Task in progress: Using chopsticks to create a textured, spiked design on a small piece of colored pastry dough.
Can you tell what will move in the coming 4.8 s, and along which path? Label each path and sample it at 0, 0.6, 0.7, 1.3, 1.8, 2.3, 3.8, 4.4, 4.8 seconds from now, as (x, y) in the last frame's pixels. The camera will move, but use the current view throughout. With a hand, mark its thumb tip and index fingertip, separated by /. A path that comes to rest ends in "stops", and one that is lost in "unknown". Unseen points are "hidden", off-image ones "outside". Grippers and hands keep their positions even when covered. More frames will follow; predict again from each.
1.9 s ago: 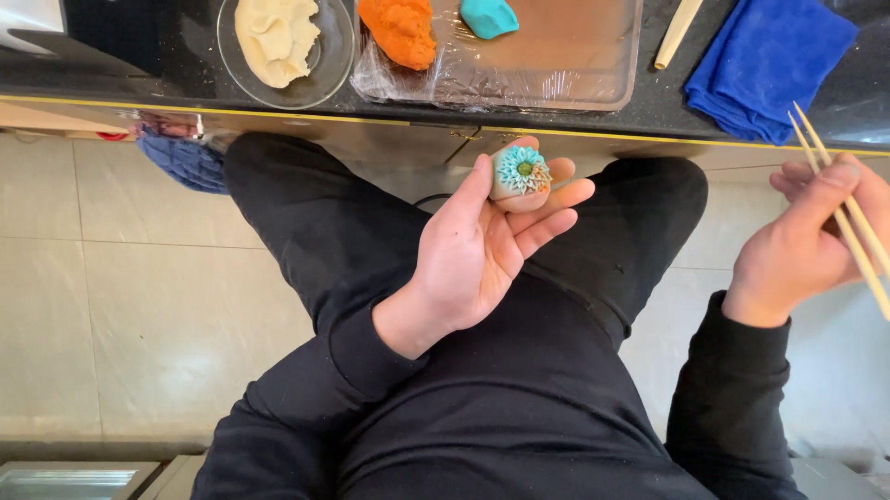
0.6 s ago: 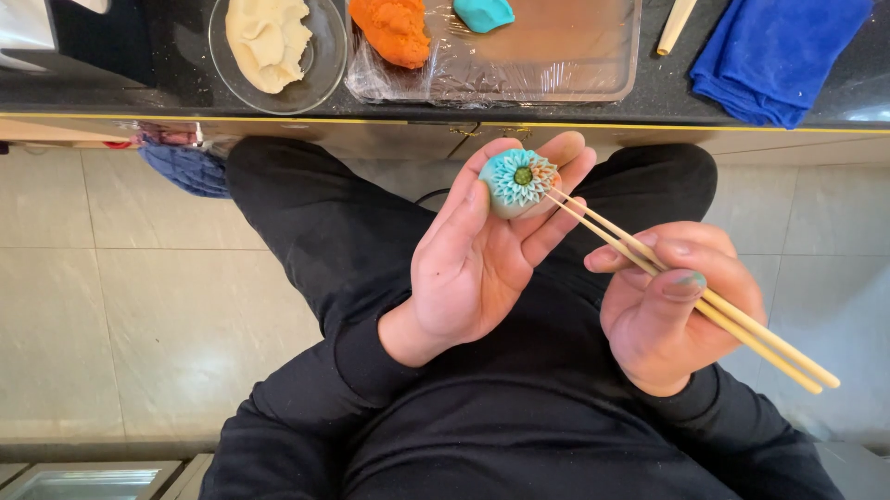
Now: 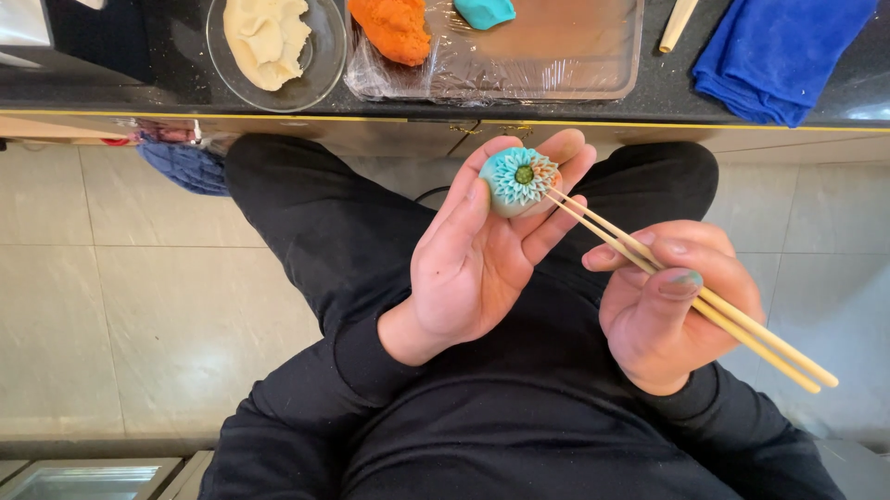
blue and white flower-shaped dough ball: (520, 182) (518, 184) (515, 184) (511, 189) (508, 191) (507, 189) (503, 188) (521, 174) (521, 190)
pair of pointed wooden chopsticks: (690, 292) (690, 291) (702, 297) (703, 284) (701, 279) (700, 268) (700, 278) (841, 114) (863, 148)
left hand: (483, 185)/(518, 151) (480, 187)/(514, 153) (476, 186)/(509, 152) (478, 196)/(505, 164) (478, 202)/(499, 163) (477, 201)/(498, 161) (474, 205)/(493, 162) (484, 171)/(525, 124) (479, 150)/(550, 151)
right hand: (685, 279)/(666, 251) (684, 277)/(665, 250) (706, 285)/(685, 256) (699, 260)/(668, 245) (699, 252)/(670, 242) (697, 242)/(668, 230) (690, 246)/(659, 236) (878, 98)/(851, 101) outside/(867, 129)

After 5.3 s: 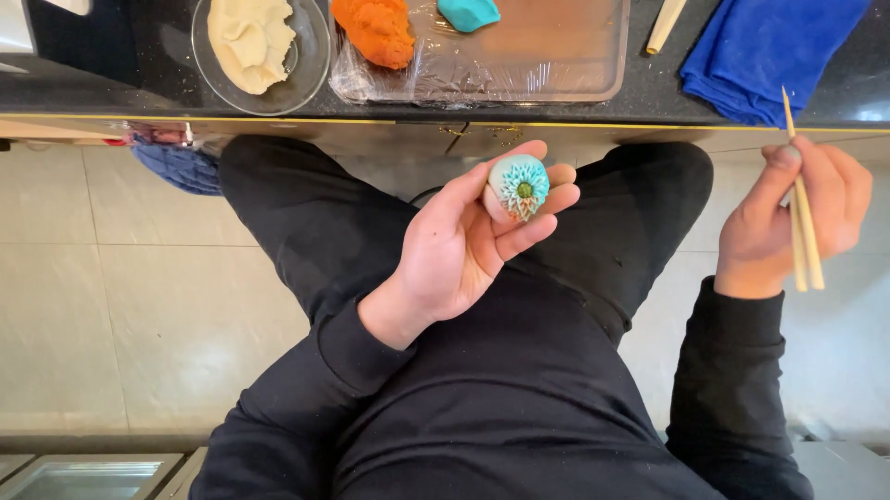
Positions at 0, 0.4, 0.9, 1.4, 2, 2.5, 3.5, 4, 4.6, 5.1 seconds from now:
blue and white flower-shaped dough ball: (516, 189) (498, 201) (511, 208) (502, 196) (520, 222) (520, 223) (505, 214) (502, 221) (489, 204) (494, 194)
pair of pointed wooden chopsticks: (798, 192) (837, 200) (797, 227) (770, 262) (718, 332) (708, 327) (720, 316) (721, 312) (723, 277) (715, 273)
left hand: (484, 167)/(542, 149) (467, 159)/(544, 175) (484, 182)/(539, 154) (451, 156)/(538, 156) (462, 181)/(558, 177) (460, 181)/(557, 177) (449, 175)/(540, 168) (433, 195)/(520, 163) (420, 180)/(501, 146) (424, 172)/(502, 135)
right hand: (795, 149)/(780, 149) (881, 203)/(845, 181) (834, 210)/(794, 204) (814, 255)/(777, 236) (719, 343)/(691, 300) (708, 338)/(685, 294) (736, 326)/(711, 285) (604, 285)/(594, 270) (729, 253)/(699, 246) (745, 259)/(708, 249)

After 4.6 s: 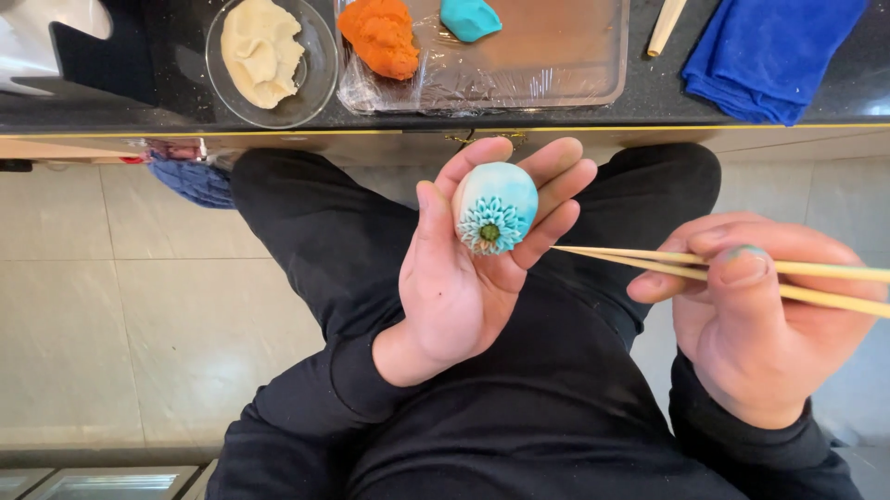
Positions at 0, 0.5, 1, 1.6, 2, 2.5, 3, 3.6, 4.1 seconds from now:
pair of pointed wooden chopsticks: (731, 274) (723, 269) (707, 264) (705, 263) (705, 261) (706, 260) (709, 261) (712, 265) (714, 273)
left hand: (426, 185)/(505, 150) (430, 177)/(505, 139) (430, 179)/(501, 142) (432, 178)/(503, 142) (432, 180)/(507, 143) (431, 184)/(509, 146) (435, 183)/(511, 148) (441, 185)/(517, 151) (442, 185)/(523, 153)
right hand: (736, 249)/(706, 243) (752, 254)/(715, 246) (713, 244)/(679, 239) (706, 241)/(672, 235) (706, 235)/(670, 233) (709, 236)/(674, 234) (709, 234)/(678, 233) (705, 234)/(674, 236) (707, 238)/(675, 244)

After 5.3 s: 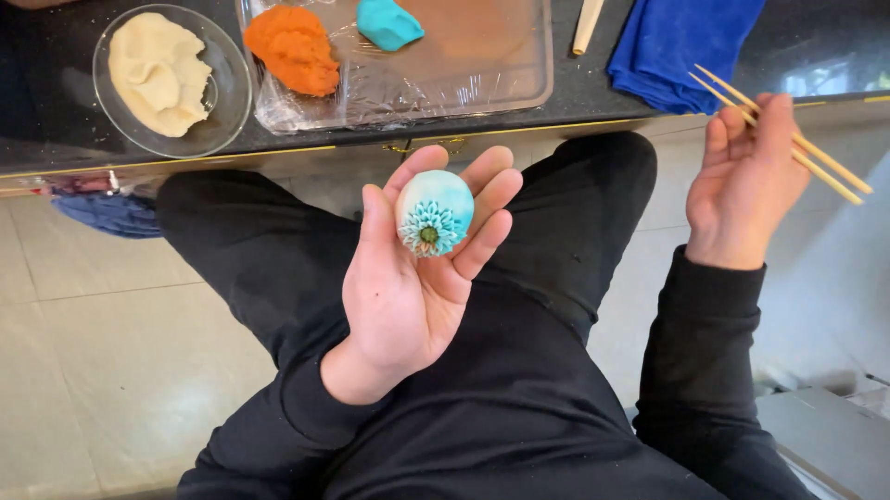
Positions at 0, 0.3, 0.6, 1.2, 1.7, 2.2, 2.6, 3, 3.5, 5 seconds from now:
blue and white flower-shaped dough ball: (434, 212) (449, 210) (455, 215) (468, 243) (475, 247) (476, 248) (476, 249) (475, 249) (464, 249) (455, 247)
pair of pointed wooden chopsticks: (780, 133) (757, 139) (729, 146) (724, 287) (682, 292) (675, 289) (671, 288) (670, 286) (686, 281) (660, 277)
left hand: (369, 190)/(441, 158) (384, 181)/(462, 157) (391, 182)/(474, 164) (409, 194)/(510, 197) (424, 189)/(518, 210) (424, 189)/(518, 210) (424, 193)/(520, 213) (423, 191)/(521, 214) (406, 195)/(507, 208) (384, 208)/(484, 195)
right hand: (785, 99)/(761, 103) (756, 108)/(742, 111) (722, 106)/(705, 110) (779, 303)/(741, 265) (690, 291)/(661, 260) (681, 288)/(646, 258) (673, 284)/(645, 257) (664, 279)/(637, 257) (705, 271)/(665, 256) (647, 254)/(620, 246)

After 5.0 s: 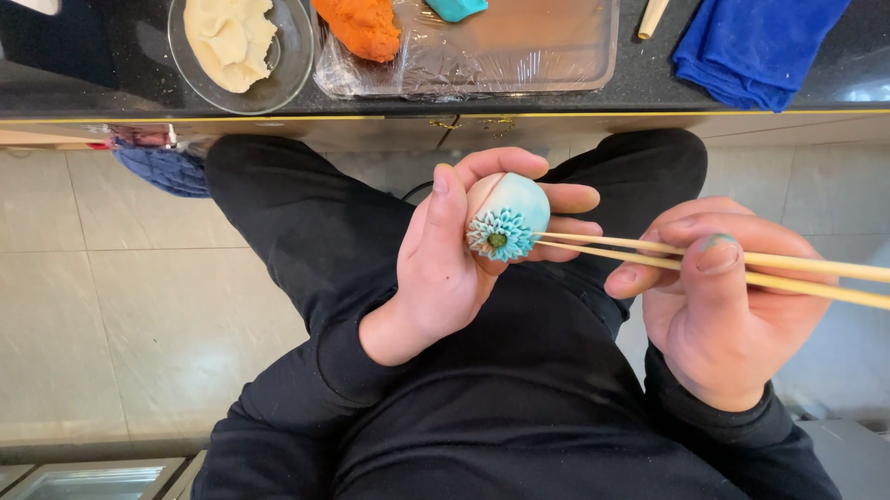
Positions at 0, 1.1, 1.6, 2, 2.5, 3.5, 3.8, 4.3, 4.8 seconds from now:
blue and white flower-shaped dough ball: (508, 217) (510, 221) (513, 223) (515, 225) (513, 222) (505, 212) (510, 205) (516, 209) (520, 247)
pair of pointed wooden chopsticks: (720, 264) (721, 257) (721, 264) (722, 266) (722, 267) (780, 167) (826, 116) (765, 141) (812, 229)
left hand: (443, 170)/(541, 169) (445, 175)/(546, 173) (449, 176)/(549, 175) (452, 182)/(549, 176) (452, 182)/(547, 173) (444, 164)/(542, 167) (451, 151)/(553, 163) (459, 153)/(560, 168) (479, 180)/(580, 221)
right hand: (710, 238)/(678, 231) (710, 228)/(682, 233) (710, 232)/(684, 241) (708, 232)/(680, 244) (710, 234)/(683, 245) (862, 156)/(806, 157) (838, 88)/(815, 95) (766, 107)/(770, 97) outside/(858, 208)

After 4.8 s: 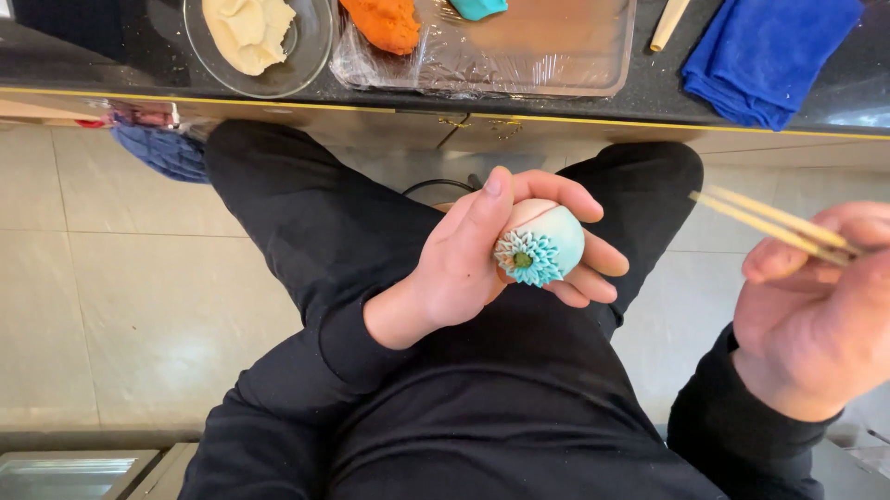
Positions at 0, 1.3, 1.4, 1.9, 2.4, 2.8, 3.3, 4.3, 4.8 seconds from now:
blue and white flower-shaped dough ball: (538, 242) (563, 204) (558, 202) (556, 226) (558, 230) (558, 233) (555, 234) stops
pair of pointed wooden chopsticks: (814, 242) (784, 256) (781, 262) (763, 286) (756, 282) (756, 279) (751, 277) (763, 281) (755, 274)
left hand: (504, 172)/(597, 219) (527, 182)/(576, 132) (517, 171)/(574, 134) (515, 176)/(605, 170) (518, 176)/(610, 175) (519, 176)/(611, 178) (518, 179)/(611, 178) (520, 194)/(596, 158) (517, 197)/(594, 157)
right hand: outside/(858, 224) (870, 258)/(810, 241) (868, 265)/(810, 247) (833, 287)/(781, 265) (810, 281)/(764, 263) (802, 275)/(759, 260) (786, 269)/(749, 255) (793, 260)/(743, 259) (774, 251)/(731, 254)

